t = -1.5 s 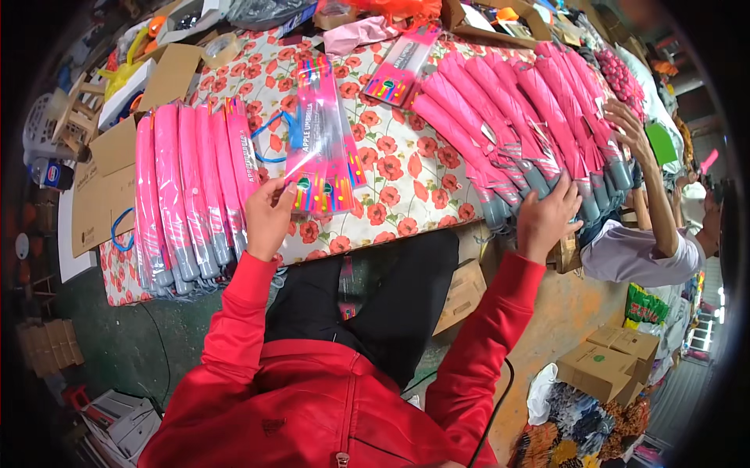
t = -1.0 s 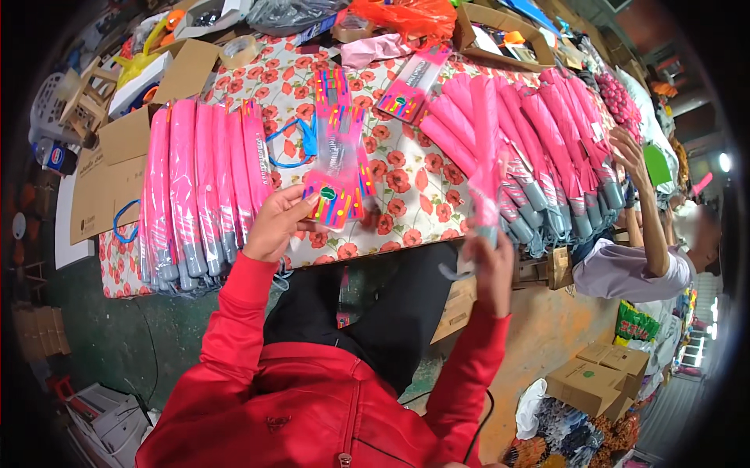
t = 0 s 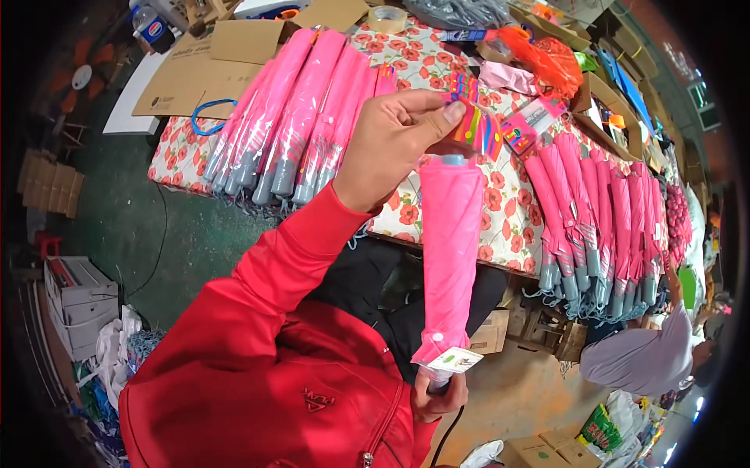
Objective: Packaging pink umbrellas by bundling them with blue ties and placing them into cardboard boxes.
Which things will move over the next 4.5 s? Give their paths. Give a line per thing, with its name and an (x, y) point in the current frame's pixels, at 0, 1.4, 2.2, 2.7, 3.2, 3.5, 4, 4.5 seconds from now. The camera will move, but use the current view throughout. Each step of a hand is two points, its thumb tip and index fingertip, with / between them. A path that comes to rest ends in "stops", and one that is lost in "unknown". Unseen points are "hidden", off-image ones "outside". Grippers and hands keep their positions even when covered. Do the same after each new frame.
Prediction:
pink folded umbrella with grey handle: (449, 267) (415, 251) (406, 227) (428, 211) (393, 244) (393, 259) (396, 251) (405, 242)
printed clear plastic umbrella sleeve: (471, 124) (452, 143) (411, 137) (436, 151) (396, 133) (411, 159) (423, 162) (443, 192)
left hand: (454, 102)/(467, 123) (412, 162)/(443, 132) (399, 167)/(434, 163) (421, 228)/(434, 220) (410, 193)/(423, 189) (406, 216)/(418, 208) (419, 211)/(428, 216) (433, 261)/(438, 257)
right hand: (429, 374)/(452, 368) (397, 352)/(398, 339) (413, 330)/(393, 323) (404, 317)/(409, 307) (407, 317)/(422, 288) (413, 306)/(416, 282) (404, 292)/(418, 266) (398, 293)/(418, 273)

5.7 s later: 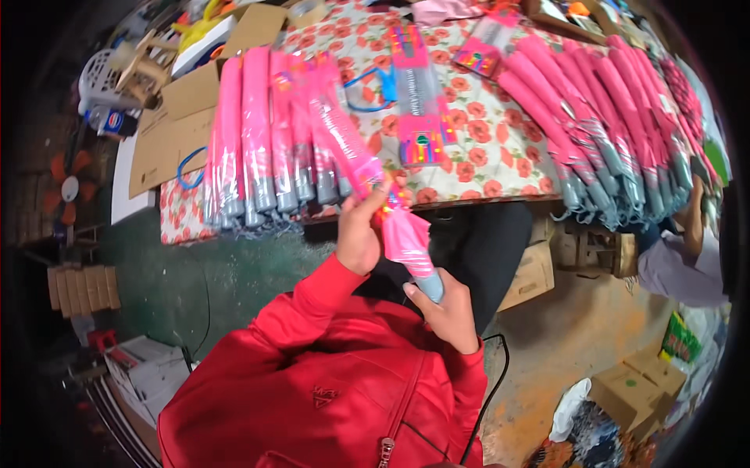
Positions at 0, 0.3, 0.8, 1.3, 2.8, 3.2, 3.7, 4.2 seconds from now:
pink folded umbrella with grey handle: (375, 190) (384, 187) (366, 201) (366, 211) (239, 125) (236, 133) stops
printed clear plastic umbrella sleeve: (342, 138) (377, 170) (356, 185) (357, 192) (239, 119) (236, 129) stops
left hand: (385, 187)/(394, 176) (419, 249)/(434, 236) (387, 214)/(399, 198) (377, 198)/(387, 183) (251, 153)/(244, 128) (385, 145)/(383, 156) (385, 138)/(383, 144) (381, 147)/(385, 145)
right hand: (407, 290)/(415, 278) (400, 291)/(401, 294) (404, 289)/(412, 281) (402, 306)/(412, 289) (371, 302)/(374, 293) (377, 296)/(381, 285) (421, 254)/(421, 248) (586, 166)/(605, 154)

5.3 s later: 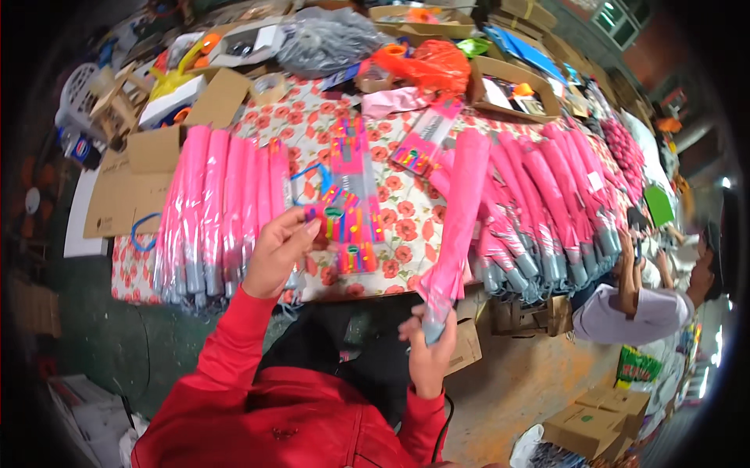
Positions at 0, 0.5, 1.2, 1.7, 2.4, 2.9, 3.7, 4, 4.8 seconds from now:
pink folded umbrella with grey handle: (456, 234) (386, 294) (378, 299) (366, 305) (342, 303) (349, 312) (337, 289) (311, 295) (317, 330)
printed clear plastic umbrella sleeve: (342, 201) (294, 166) (299, 199) (291, 210) (291, 206) (308, 222) (290, 199) (273, 240) (289, 240)
left hand: (312, 229)/(323, 215) (267, 169)/(285, 163) (289, 217)/(295, 213) (300, 229)/(301, 211) (301, 238)/(293, 229) (302, 256)/(308, 240) (305, 251)/(312, 247) (291, 272)/(317, 256) (315, 274)/(328, 268)
right hand: (415, 324)/(426, 307) (394, 389)/(404, 379) (389, 400)/(407, 379) (383, 395)/(396, 377) (382, 394)/(385, 395) (376, 394)/(369, 386) (361, 376)/(368, 361) (341, 383)/(339, 363) (346, 352)/(336, 345)

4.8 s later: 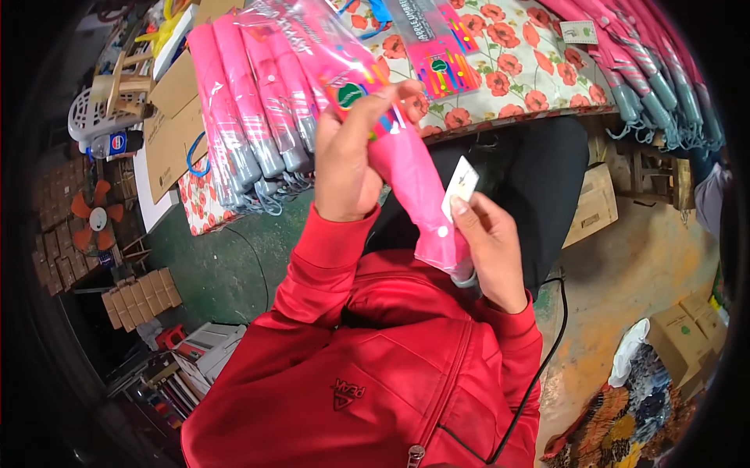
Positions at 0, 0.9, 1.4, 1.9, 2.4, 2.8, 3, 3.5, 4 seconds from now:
pink folded umbrella with grey handle: (412, 181) (452, 179) (429, 190) (436, 183) (395, 154) (413, 138) (421, 147) (395, 138) (388, 127)
printed clear plastic umbrella sleeve: (322, 53) (423, 77) (389, 98) (408, 121) (353, 103) (397, 111) (406, 121) (382, 116) (375, 106)
left hand: (384, 93)/(404, 85) (462, 142)/(478, 124) (419, 128)/(439, 113) (446, 160)/(457, 135) (390, 140)/(405, 118) (438, 182)/(448, 142) (436, 145)/(447, 114) (434, 153)/(443, 133) (417, 137)/(432, 126)
right hand: (459, 209)/(446, 201) (457, 217)/(475, 168) (446, 228)/(459, 181) (451, 225)/(459, 189) (445, 248)/(458, 229) (442, 236)/(458, 223) (444, 258)/(460, 239) (438, 254)/(452, 228) (440, 242)/(435, 233)

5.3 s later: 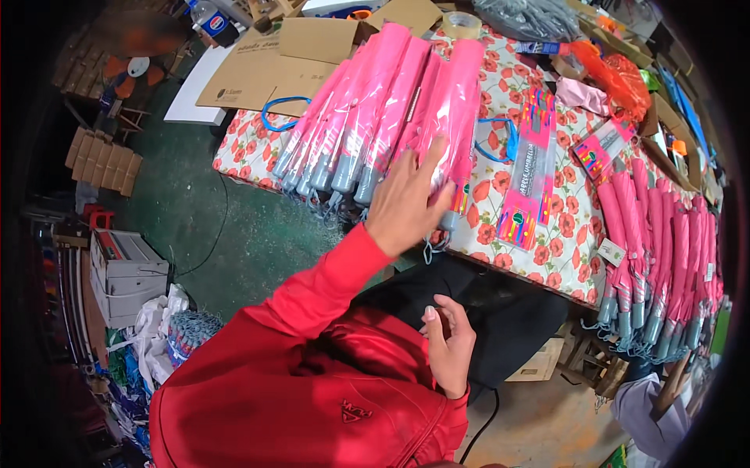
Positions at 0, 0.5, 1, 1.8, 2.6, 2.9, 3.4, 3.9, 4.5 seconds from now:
pink folded umbrella with grey handle: (614, 252) (614, 252) (614, 252) (602, 242) (573, 272) (595, 288) (513, 290) (520, 291) (498, 290)
printed clear plastic umbrella sleeve: (530, 170) (530, 170) (530, 170) (522, 173) (532, 171) (539, 143) (541, 127) (549, 154) (519, 155)
left hand: (441, 189)/(437, 145) (483, 212)/(487, 197) (506, 216)/(493, 218) (491, 208)/(487, 202) (512, 183)/(517, 178) (517, 133)/(526, 126) (525, 115)/(534, 125) (546, 160)/(547, 160) (506, 156)/(504, 159)
right hand: (430, 315)/(437, 303) (435, 313)/(438, 303) (464, 306)/(463, 296) (612, 309)/(636, 296) (525, 318)/(517, 320) (511, 355)/(519, 349) (478, 396)/(498, 388) (486, 388)/(504, 381) (477, 377)/(498, 369)

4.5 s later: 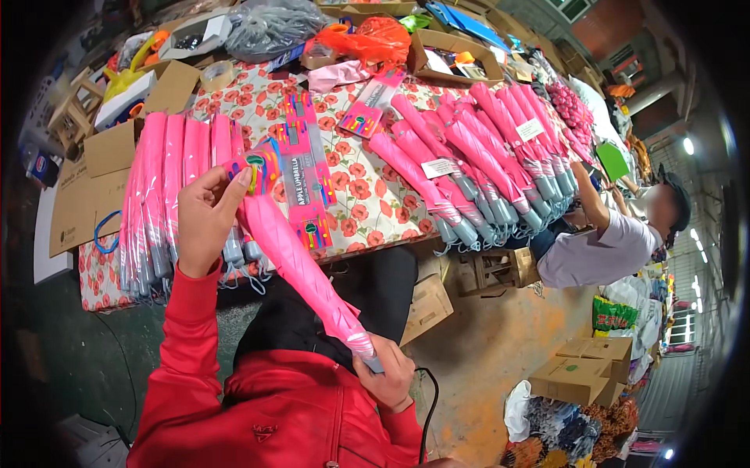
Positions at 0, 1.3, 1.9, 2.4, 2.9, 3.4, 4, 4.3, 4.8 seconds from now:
pink folded umbrella with grey handle: (307, 278) (289, 274) (292, 252) (286, 257) (278, 248) (274, 278) (297, 295) stops
printed clear plastic umbrella sleeve: (260, 167) (252, 182) (260, 171) (253, 191) (257, 205) (228, 189) (269, 205) (275, 209) (277, 233)
left hand: (239, 178)/(245, 180) (230, 217)/(257, 166) (251, 181)/(272, 165) (255, 210)/(281, 193) (291, 264)/(309, 248) (258, 221)/(271, 215) (286, 235)/(299, 236) (296, 241)/(309, 240) (315, 276)/(319, 261)
right hand: (359, 354)/(365, 336) (337, 363)/(333, 349) (340, 338)/(330, 333) (335, 342)/(324, 335) (333, 325)/(309, 329) (330, 305)/(308, 311) (337, 298)/(328, 278) (315, 309)/(323, 279) (313, 319)/(316, 295)

